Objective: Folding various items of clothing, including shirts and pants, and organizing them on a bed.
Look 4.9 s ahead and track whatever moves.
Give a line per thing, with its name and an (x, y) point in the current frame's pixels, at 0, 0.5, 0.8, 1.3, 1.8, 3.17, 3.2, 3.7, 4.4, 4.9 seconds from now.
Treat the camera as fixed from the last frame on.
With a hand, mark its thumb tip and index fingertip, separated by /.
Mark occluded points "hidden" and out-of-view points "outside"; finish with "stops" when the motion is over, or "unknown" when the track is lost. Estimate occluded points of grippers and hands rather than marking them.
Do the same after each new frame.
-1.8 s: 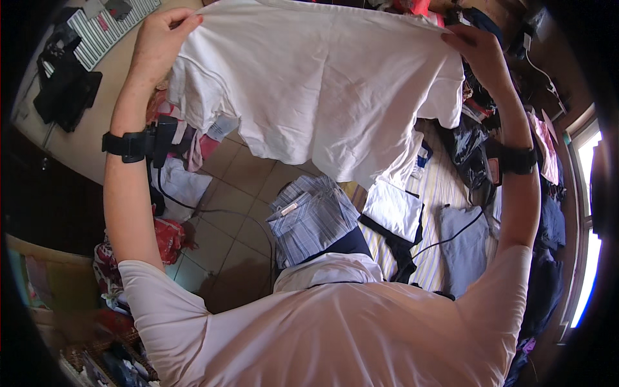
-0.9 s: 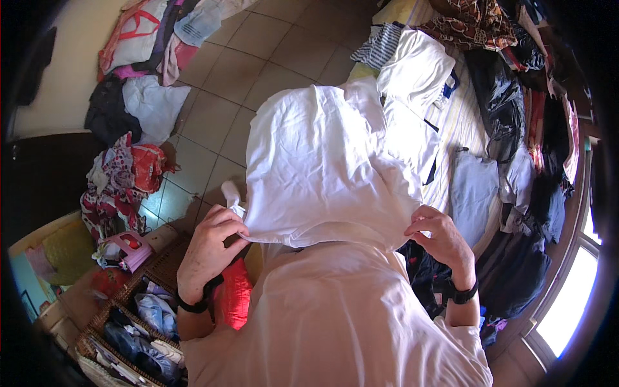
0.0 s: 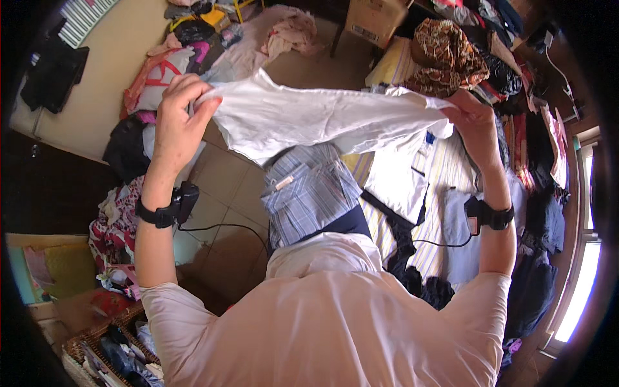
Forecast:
white T-shirt: (319, 118) (307, 57) (312, 98) (299, 107) (326, 69) (319, 209) (317, 207) (319, 189) (319, 187) (324, 178)
left hand: (214, 100)/(207, 94) (131, 11)/(146, 8) (174, 18)/(184, 23) outside outside (302, 265)/(306, 250) (299, 251)/(304, 233) (302, 216)/(294, 185) (303, 215)/(307, 204) (323, 226)/(323, 200)
right hand: (445, 111)/(442, 107) (522, 51)/(504, 39) (462, 25)/(446, 26) outside outside (367, 257)/(349, 246) (364, 240)/(347, 225) (343, 236)/(334, 208) (348, 232)/(356, 233) (328, 196)/(326, 189)

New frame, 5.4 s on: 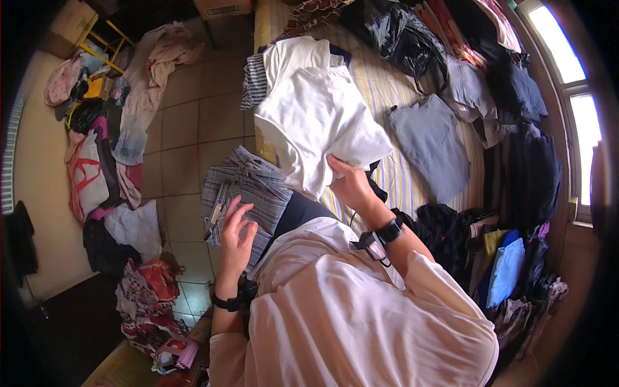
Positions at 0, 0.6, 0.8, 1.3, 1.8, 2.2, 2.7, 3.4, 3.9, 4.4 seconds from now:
white T-shirt: (319, 126) (316, 125) (315, 110) (333, 143) stops
black garment with red logo: (377, 193) (377, 193) (377, 193) (377, 193) (380, 225) (391, 239) (409, 225) (363, 137) (295, 181) (333, 173)
plain black garment: (437, 230) (437, 230) (437, 230) (437, 230) (437, 230) (437, 230) (437, 230) (437, 230) (437, 230) (421, 220)
left hand: (254, 223)/(250, 207) (277, 206)/(279, 194) (275, 207)/(277, 195) (270, 213)/(274, 201) (239, 211)/(240, 201) (245, 205)/(247, 196) (264, 197)/(269, 188) (317, 195)/(317, 156) (295, 183)/(301, 152) (308, 173)/(311, 157)
right hand: (327, 162)/(321, 149) (322, 126)/(322, 118) (346, 113)/(335, 102) (394, 177)/(392, 174) (379, 218)/(386, 206) (384, 237)/(386, 231) (432, 218)/(435, 212) (370, 209)/(388, 149) (432, 254)/(457, 247) (410, 212)/(412, 201)

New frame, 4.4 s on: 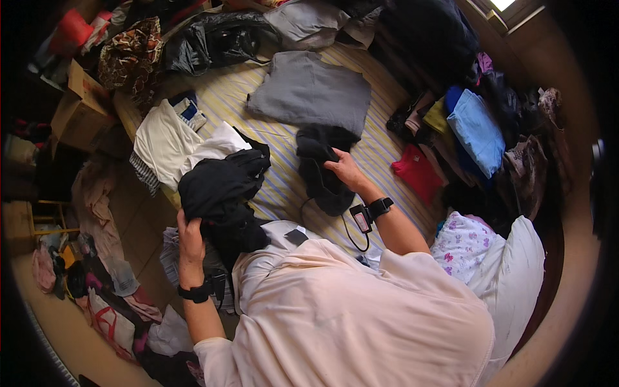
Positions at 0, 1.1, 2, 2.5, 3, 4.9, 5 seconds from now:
black garment with red logo: (222, 193) (255, 204) (259, 196) stops
plain black garment: (324, 166) (291, 116) (207, 167) stops
red folded garment: (417, 172) hidden (415, 165) (402, 159) (284, 139) (154, 76) (154, 76)
black plastic bag: (219, 43) (219, 43) (219, 43) (219, 43) (219, 43) (200, 61) (204, 61)
left hand: (196, 212)/(194, 198) (262, 238)/(254, 206) (195, 244)/(192, 231) (182, 168)/(179, 155) (209, 100)/(207, 99) (120, 81)/(119, 56) (119, 79)/(118, 54)
right hand: (326, 164)/(323, 152) (350, 113)/(331, 104) (412, 175)/(406, 179) (411, 160)/(402, 156) (284, 138)/(288, 121) (235, 51)/(236, 34) (247, 47)/(252, 27)

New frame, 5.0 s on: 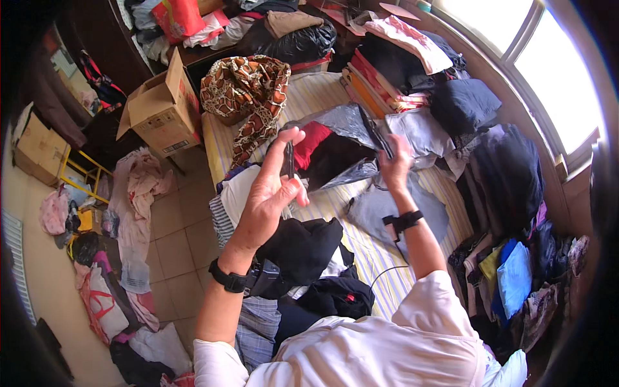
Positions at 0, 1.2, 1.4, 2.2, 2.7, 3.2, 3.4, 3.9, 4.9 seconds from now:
black plastic bag: (334, 147) (364, 186) (401, 170) (353, 139) (340, 147) (332, 154) stops
stack of folded plaid shirts: (257, 329) (257, 329) (257, 329) (257, 329) (257, 329) (257, 329) (249, 323) (245, 324) (238, 334)
left hand: (300, 179)/(292, 128) (330, 120)/(325, 97) (396, 83)/(391, 62) (353, 131)/(344, 106) (302, 223)/(294, 197) (242, 334)/(227, 326) (255, 347)/(233, 338) (248, 346)/(242, 341) (233, 346)/(225, 341)
right hand: (376, 152)/(389, 136) (422, 100)/(413, 100) (467, 83)/(456, 79) (382, 72)/(374, 70) (360, 189)/(358, 174) (327, 285)/(326, 271) (320, 303)/(317, 288) (269, 318)/(264, 286) (268, 326)/(259, 313)

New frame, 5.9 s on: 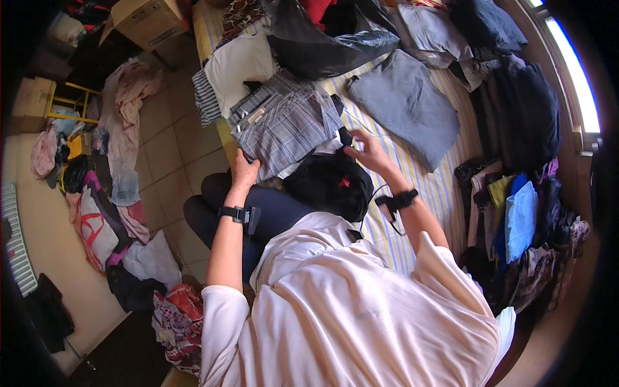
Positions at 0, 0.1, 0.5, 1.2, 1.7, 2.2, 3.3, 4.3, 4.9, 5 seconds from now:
black garment with red logo: (331, 186) (331, 186) (332, 191) (284, 119) (287, 126) stops
stack of folded plaid shirts: (284, 122) (285, 123) (258, 149) (258, 149) (258, 149) (258, 149) (258, 149) hidden hidden hidden
gray folded sweatshirt: (406, 104) (406, 104) (406, 104) (406, 104) (406, 104) (406, 104) (406, 104) (406, 104) (404, 113) (399, 114)
left hand: (259, 159)/(238, 148) (258, 161)/(237, 149) (250, 173)/(236, 158) (202, 190)/(199, 179) (170, 198)/(172, 189) (168, 209)/(175, 201) (239, 185)/(241, 178) (344, 126)/(337, 121) (364, 107)/(352, 100) (357, 104)/(343, 92)
right hand: (345, 153)/(350, 130) (351, 173)/(359, 152) (354, 200)/(353, 187) (303, 163)/(312, 146) (287, 159)/(309, 146) (266, 311)/(268, 308) (459, 357)/(468, 363) (443, 350)/(448, 355) (472, 264)/(482, 262) (459, 226)/(466, 226)

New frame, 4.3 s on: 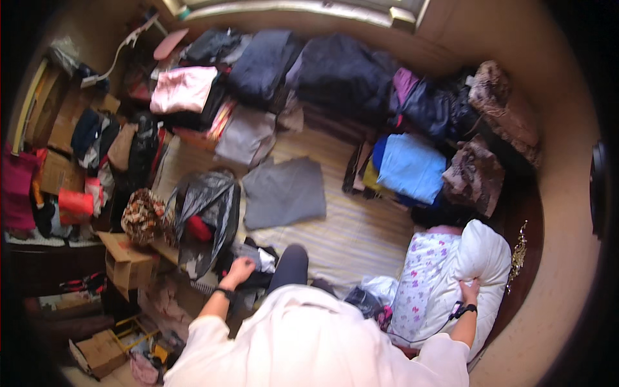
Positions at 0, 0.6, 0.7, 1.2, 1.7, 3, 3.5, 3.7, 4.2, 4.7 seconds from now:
gray folded sweatshirt: (284, 193) (287, 195) (288, 196) (280, 197) (316, 123) (344, 84) (343, 77) (346, 78) stops
left hand: (255, 265)/(253, 262) (263, 226)/(258, 225) (261, 224)/(252, 223) (265, 204)/(257, 203) (276, 114)/(274, 109) (342, 90)/(339, 75) (344, 79)/(339, 65) (343, 78)/(337, 64) (319, 71)/(313, 59) (293, 78)/(290, 65)
right hand: (461, 283)/(476, 277) (400, 237)/(409, 226) (369, 226)/(378, 216) (302, 202)/(311, 195) (358, 132)/(357, 118) (349, 99)/(360, 88) (360, 91)/(369, 78) (370, 97)/(378, 84) (376, 94)/(383, 84) (372, 86)/(380, 74)

